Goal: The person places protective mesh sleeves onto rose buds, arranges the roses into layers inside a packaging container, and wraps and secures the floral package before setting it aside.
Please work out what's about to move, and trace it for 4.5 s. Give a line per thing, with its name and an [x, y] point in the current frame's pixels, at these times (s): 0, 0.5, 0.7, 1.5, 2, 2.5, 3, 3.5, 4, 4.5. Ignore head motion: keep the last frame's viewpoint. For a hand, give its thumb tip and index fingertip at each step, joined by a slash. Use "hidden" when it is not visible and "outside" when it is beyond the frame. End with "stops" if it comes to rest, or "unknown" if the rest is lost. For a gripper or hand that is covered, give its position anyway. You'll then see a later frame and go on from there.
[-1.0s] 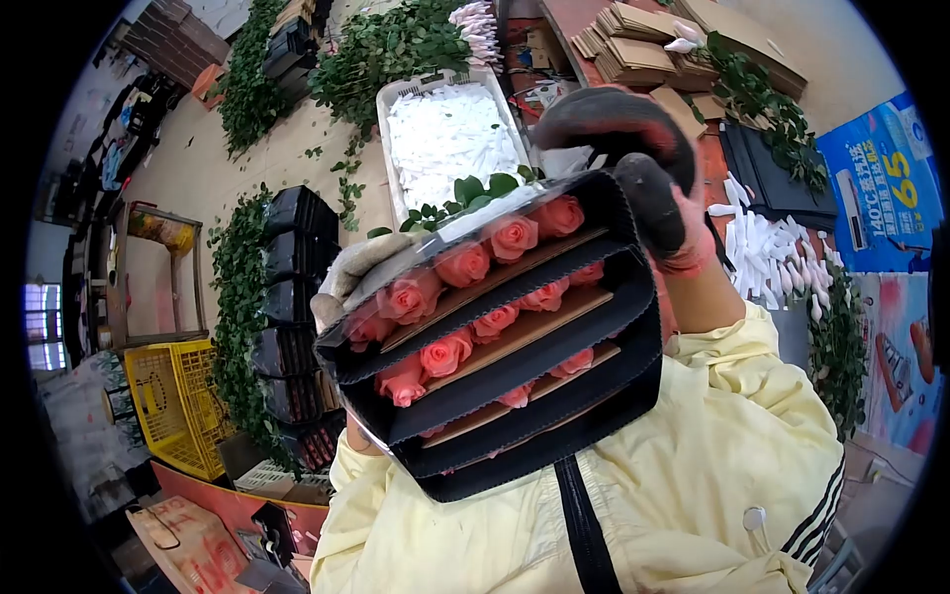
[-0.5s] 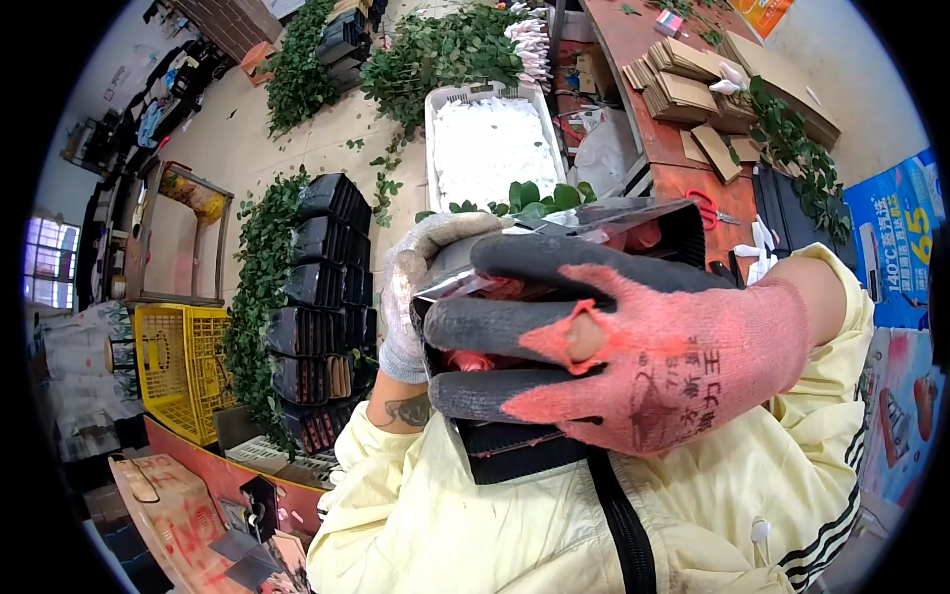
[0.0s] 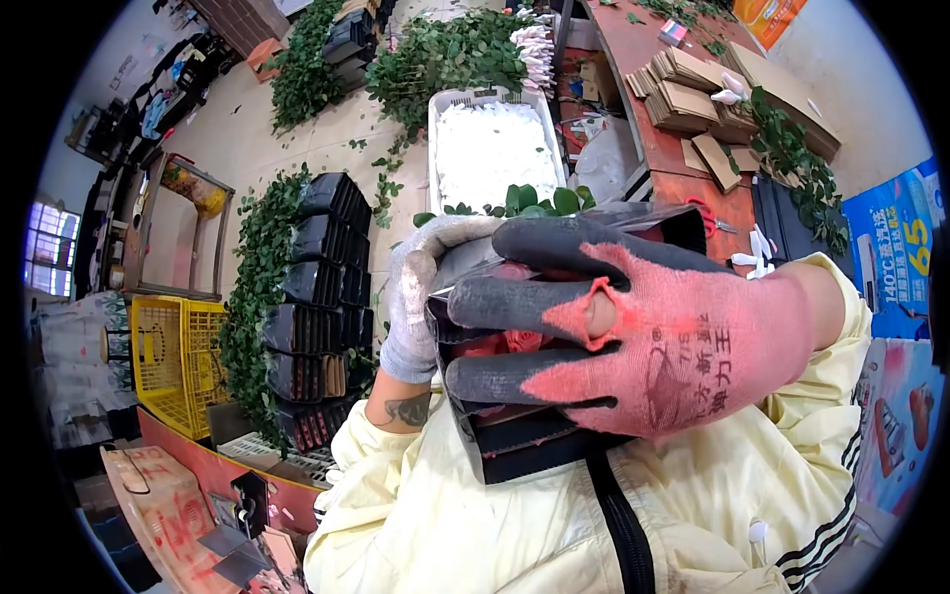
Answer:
rose bouquet in black wrapping: [557, 330] [556, 328] [551, 325] [551, 295] [550, 175] [351, 183] [291, 258] [314, 288] [296, 283] [298, 269]
left hand: [412, 251]/[488, 228] [415, 253]/[492, 230] [407, 251]/[486, 233] [415, 238]/[474, 213] [548, 256]/[550, 190] [329, 271]/[304, 233] [258, 263]/[247, 251] [294, 272]/[291, 277] [284, 278]/[284, 278] [330, 352]/[336, 351]
right hand: [601, 395]/[572, 391] [609, 384]/[586, 372] [598, 384]/[553, 366] [617, 269]/[610, 249] [573, 178]/[544, 179] [316, 148]/[302, 170] [262, 224]/[261, 244] [295, 257]/[303, 256] [286, 248]/[295, 238] [455, 245]/[460, 248]

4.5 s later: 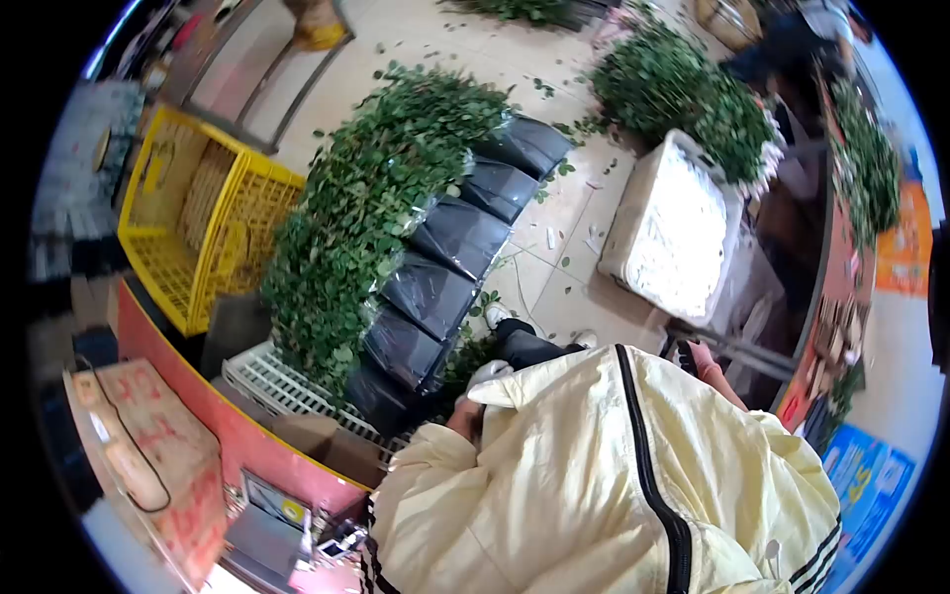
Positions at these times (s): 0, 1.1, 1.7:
left hand: [506, 369]/[505, 364] [627, 380]/[621, 375] [733, 343]/[725, 339]
right hand: [676, 339]/[676, 341] [707, 419]/[701, 411] [801, 449]/[797, 445]

